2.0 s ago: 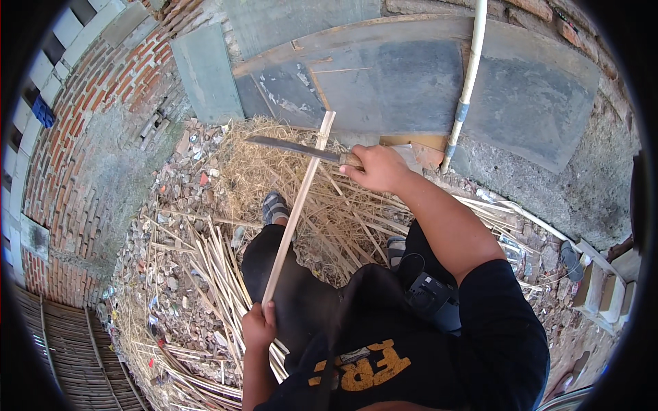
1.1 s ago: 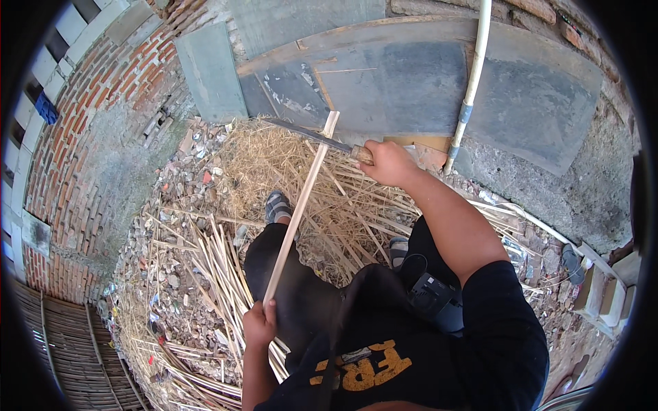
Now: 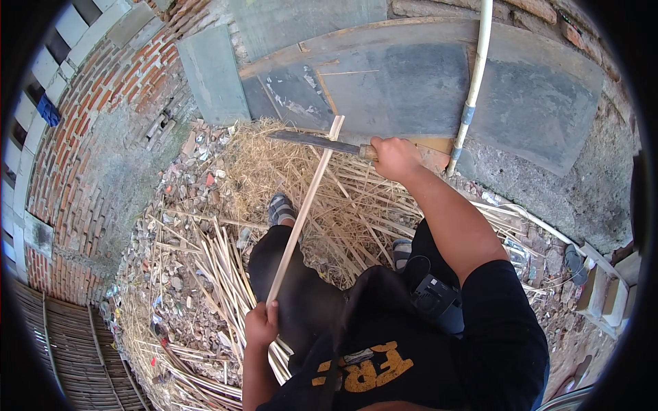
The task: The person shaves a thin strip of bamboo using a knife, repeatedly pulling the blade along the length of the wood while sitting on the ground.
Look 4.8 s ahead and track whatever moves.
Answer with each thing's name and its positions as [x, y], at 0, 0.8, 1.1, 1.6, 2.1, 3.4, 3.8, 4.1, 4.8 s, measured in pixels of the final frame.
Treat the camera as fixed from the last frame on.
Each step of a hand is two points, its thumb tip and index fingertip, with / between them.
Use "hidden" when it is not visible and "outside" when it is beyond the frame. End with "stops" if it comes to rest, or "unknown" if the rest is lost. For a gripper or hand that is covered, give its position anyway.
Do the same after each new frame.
thin bamboo strip: [304, 210] [300, 210] [299, 209] [299, 206] [301, 209] [304, 211] [302, 209] [294, 225] [290, 226]
long knife with wooden handle: [329, 145] [313, 174] [324, 140] [300, 212] [327, 136] [329, 141] [305, 212] [335, 159] [304, 207]
left hand: [274, 301]/[269, 315] [274, 302]/[269, 315] [274, 301]/[268, 316] [274, 301]/[268, 316] [274, 302]/[268, 316] [273, 302]/[268, 317] [271, 304]/[266, 319] [256, 316]/[252, 330] [263, 320]/[262, 334]
right hand: [381, 161]/[380, 150] [373, 167]/[367, 159] [370, 164]/[369, 149] [359, 197]/[348, 189] [379, 156]/[377, 145] [381, 162]/[375, 151] [361, 191]/[354, 186] [389, 160]/[381, 153] [365, 194]/[353, 188]

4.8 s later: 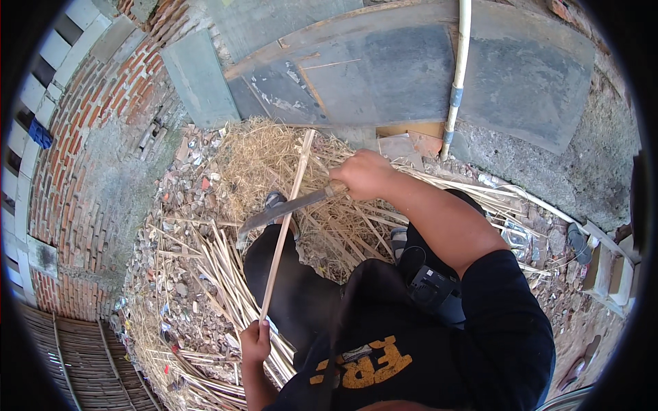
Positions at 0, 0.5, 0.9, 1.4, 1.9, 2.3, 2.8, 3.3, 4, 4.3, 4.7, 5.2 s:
long knife with wooden handle: [295, 204] [318, 156] [310, 156] [309, 161] [311, 148] [295, 211] [324, 140] [299, 195] [373, 81] [363, 85] [353, 79] [330, 72]
left hand: [265, 320]/[265, 334] [268, 322]/[265, 334] [268, 322]/[265, 334] [270, 323]/[266, 336] [270, 320]/[266, 333] [271, 321]/[267, 334] [273, 317]/[270, 329] [272, 318]/[270, 330] [274, 319]/[271, 331] [272, 318]/[270, 330] [276, 317]/[270, 329] [278, 315]/[273, 325]
right hand: [356, 187]/[343, 181] [370, 156]/[363, 150] [366, 165]/[356, 156] [363, 163]/[353, 161] [367, 161]/[359, 153] [350, 191]/[341, 187] [364, 155]/[359, 147] [355, 181]/[346, 176] [383, 125]/[387, 120] [378, 127]/[384, 123] [370, 127]/[378, 122] [350, 129]/[361, 126]

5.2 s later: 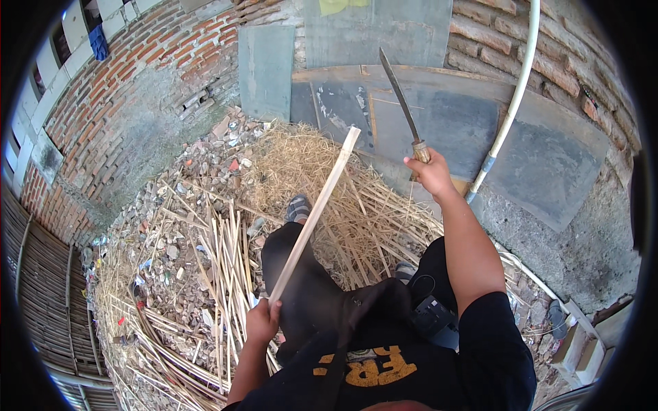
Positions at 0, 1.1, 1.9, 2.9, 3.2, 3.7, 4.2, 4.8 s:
thin bamboo strip: [315, 215] [303, 209] [291, 190] [336, 185] [339, 204] [311, 183] [306, 202] [298, 209]
long knife with wooden handle: [405, 110] [400, 119] [400, 103] [405, 120] [388, 122] [348, 161] stops
left hand: [280, 301]/[269, 311] [283, 298]/[281, 299] [256, 299]/[249, 310] [289, 258]/[285, 267] [285, 263]/[274, 270] [287, 262]/[275, 269] [279, 281]/[268, 272] [276, 300]/[257, 285]
right hand: [405, 159]/[413, 161] [404, 163]/[409, 161] [404, 151]/[406, 143] [400, 158]/[408, 153] [394, 170]/[403, 165] [374, 192]/[382, 182] [381, 189]/[384, 176] [382, 189]/[386, 178]

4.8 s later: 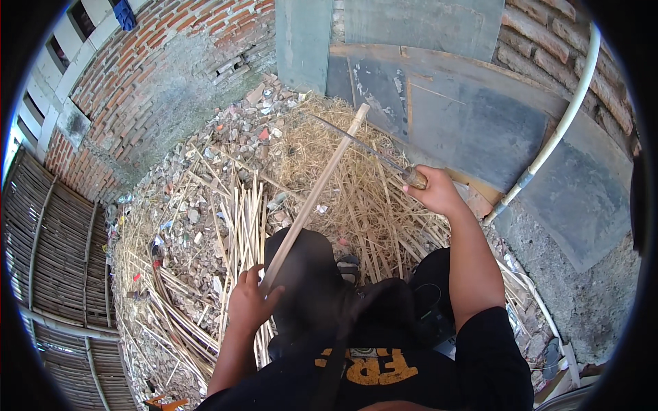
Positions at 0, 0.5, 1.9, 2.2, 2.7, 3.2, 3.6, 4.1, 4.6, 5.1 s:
thin bamboo strip: [313, 197] [329, 190] [350, 187] [347, 192] [352, 188] [345, 180] [343, 194] [346, 202] [334, 186] [329, 196]
long knife with wooden handle: [370, 150] [386, 159] [362, 158] [320, 213] [331, 204] [344, 174] [322, 214] [341, 192] [343, 187] [338, 191]
left hand: [277, 287]/[261, 269] [272, 283]/[263, 281] [282, 261]/[277, 274] [275, 263]/[273, 277] [277, 260]/[275, 275] [278, 258]/[276, 273] [270, 272]/[272, 288] [283, 290]/[273, 291] [280, 287]/[272, 292] [282, 292]/[266, 298]
right hand: [405, 189]/[412, 177] [406, 189]/[415, 173] [391, 202]/[390, 195] [373, 219]/[367, 214] [381, 217]/[378, 209] [388, 200]/[383, 192] [381, 215]/[374, 210] [377, 211]/[386, 197] [386, 206]/[387, 191] [391, 209]/[389, 195]

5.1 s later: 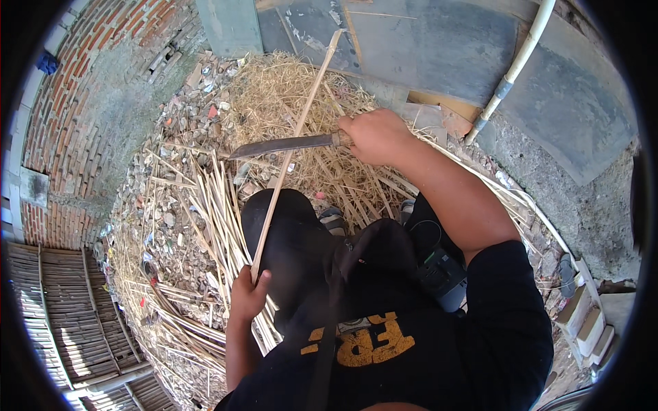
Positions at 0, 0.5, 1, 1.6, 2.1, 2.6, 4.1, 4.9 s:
thin bamboo strip: [289, 151] [297, 149] [307, 155] [305, 156] [306, 155] [313, 158] [312, 142] [306, 136]
long knife with wooden handle: [295, 143] [294, 141] [293, 151] [290, 155] [282, 188] [286, 187] [297, 147] [318, 103]
left hand: [269, 270]/[256, 281] [267, 258]/[260, 271] [271, 258]/[257, 271] [276, 261]/[259, 270] [275, 262]/[259, 271] [273, 261]/[256, 271] [269, 256]/[252, 267] [267, 254]/[252, 265]
right hand: [360, 146]/[354, 132] [357, 144]/[354, 132] [347, 158]/[343, 150] [348, 160]/[348, 152] [338, 174]/[339, 167] [346, 176]/[345, 168] [358, 148]/[356, 142] [372, 123]/[372, 120]

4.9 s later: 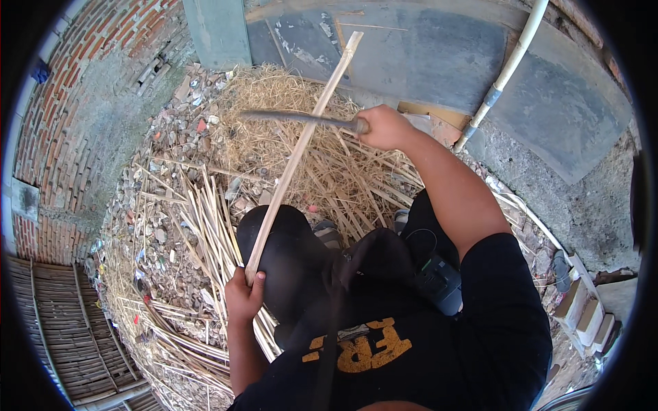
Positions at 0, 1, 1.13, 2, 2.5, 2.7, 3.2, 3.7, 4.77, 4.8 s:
thin bamboo strip: [297, 152] [287, 157] [294, 157] [299, 168] [305, 173] [308, 169] [298, 165] [292, 155] [302, 164] [302, 164]
long knife with wooden handle: [308, 118] [293, 154] [297, 176] [303, 133] [296, 142] [285, 184] [284, 170] [281, 161] [311, 101] [314, 99]
left hand: [263, 272]/[249, 284] [258, 285]/[251, 288] [259, 285]/[252, 286] [263, 285]/[254, 296] [265, 285]/[255, 296] [266, 284]/[256, 294] [266, 281]/[260, 288] [262, 276]/[255, 286] [262, 280]/[250, 289] [261, 280]/[249, 290]
right hand: [363, 137]/[363, 134] [356, 153]/[348, 142] [354, 165]/[345, 156] [356, 149]/[353, 143] [354, 159]/[351, 154] [345, 180]/[346, 172] [344, 179]/[342, 171] [339, 168]/[336, 162] [354, 137]/[354, 132] [359, 128]/[360, 123]

